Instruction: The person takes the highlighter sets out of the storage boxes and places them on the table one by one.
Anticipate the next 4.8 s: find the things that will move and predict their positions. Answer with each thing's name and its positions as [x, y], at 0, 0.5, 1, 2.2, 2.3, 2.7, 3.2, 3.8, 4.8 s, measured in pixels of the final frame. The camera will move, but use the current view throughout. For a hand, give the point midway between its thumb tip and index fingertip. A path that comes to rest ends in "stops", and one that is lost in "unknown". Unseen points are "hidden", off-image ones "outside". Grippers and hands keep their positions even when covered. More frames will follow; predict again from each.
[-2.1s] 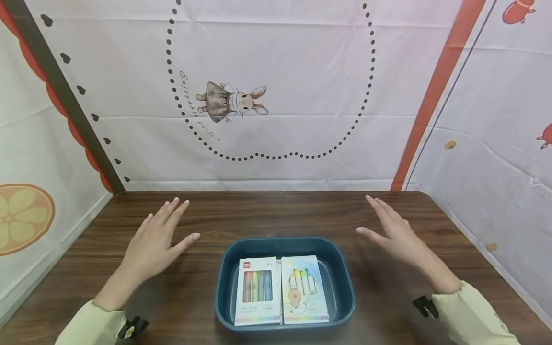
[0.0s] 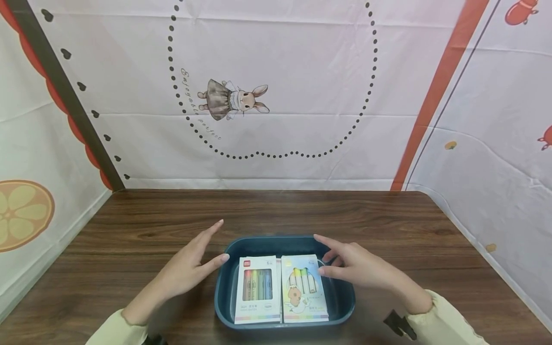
right hand: [313, 255] [307, 260] [304, 262] [299, 272] [299, 272] [298, 274] [297, 273] [296, 273] [300, 268]

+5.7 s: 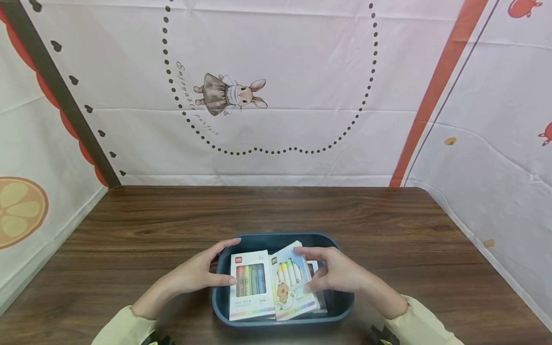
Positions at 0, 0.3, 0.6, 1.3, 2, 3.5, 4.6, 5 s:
light blue cartoon highlighter box: [292, 281] [295, 279] [298, 274] [301, 265] [306, 257] [320, 238] [326, 224] [328, 221]
right hand: [295, 270] [297, 267] [302, 262] [308, 253] [314, 252] [329, 235] [335, 221] [337, 218]

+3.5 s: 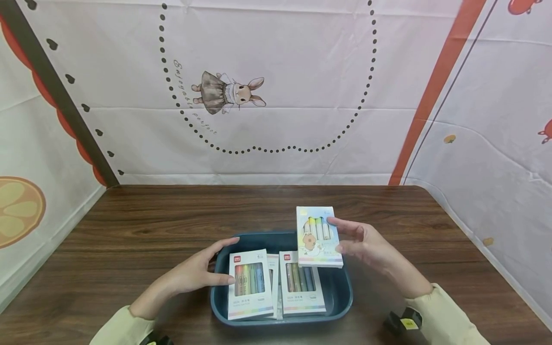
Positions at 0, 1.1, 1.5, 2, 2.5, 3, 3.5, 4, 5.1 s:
light blue cartoon highlighter box: [318, 237] [325, 223] [327, 220] [328, 216] [332, 210] [334, 209] [334, 208] [334, 210] [330, 213]
right hand: [327, 234] [334, 220] [336, 217] [337, 212] [341, 208] [345, 206] [344, 205] [344, 206] [338, 210]

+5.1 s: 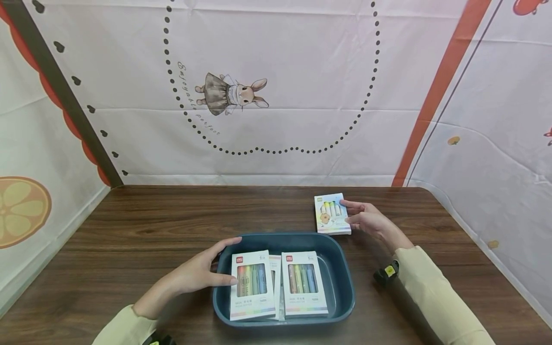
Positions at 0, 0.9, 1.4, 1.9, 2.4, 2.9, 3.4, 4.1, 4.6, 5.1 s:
right hand: [341, 211] [339, 213] [338, 214] [340, 213] [343, 212] [341, 210] [337, 210] [332, 218] [329, 229] [324, 242]

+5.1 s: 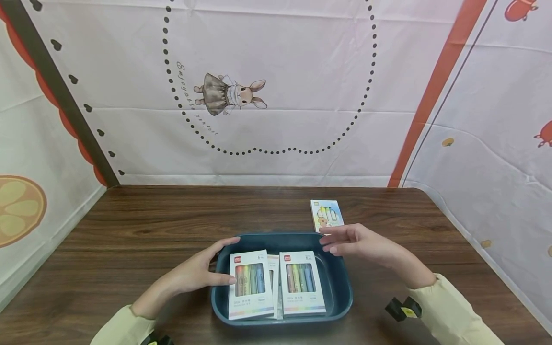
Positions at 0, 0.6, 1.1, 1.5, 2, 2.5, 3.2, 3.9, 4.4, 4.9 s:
right hand: [322, 241] [314, 253] [308, 257] [304, 263] [301, 271] [298, 271] [296, 269] [297, 271] [299, 266] [295, 266]

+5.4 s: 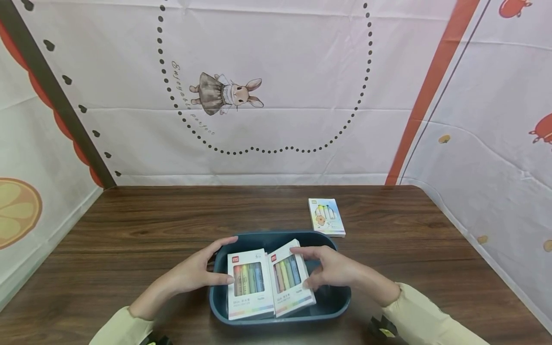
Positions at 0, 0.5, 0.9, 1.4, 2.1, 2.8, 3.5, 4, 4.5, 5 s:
white windowed highlighter box: [291, 278] [292, 270] [292, 267] [292, 264] [297, 256] [306, 246] [314, 241] [323, 238] [329, 236] [337, 235]
right hand: [292, 268] [296, 262] [299, 257] [300, 255] [304, 249] [314, 240] [323, 236] [331, 234] [339, 233] [346, 232]

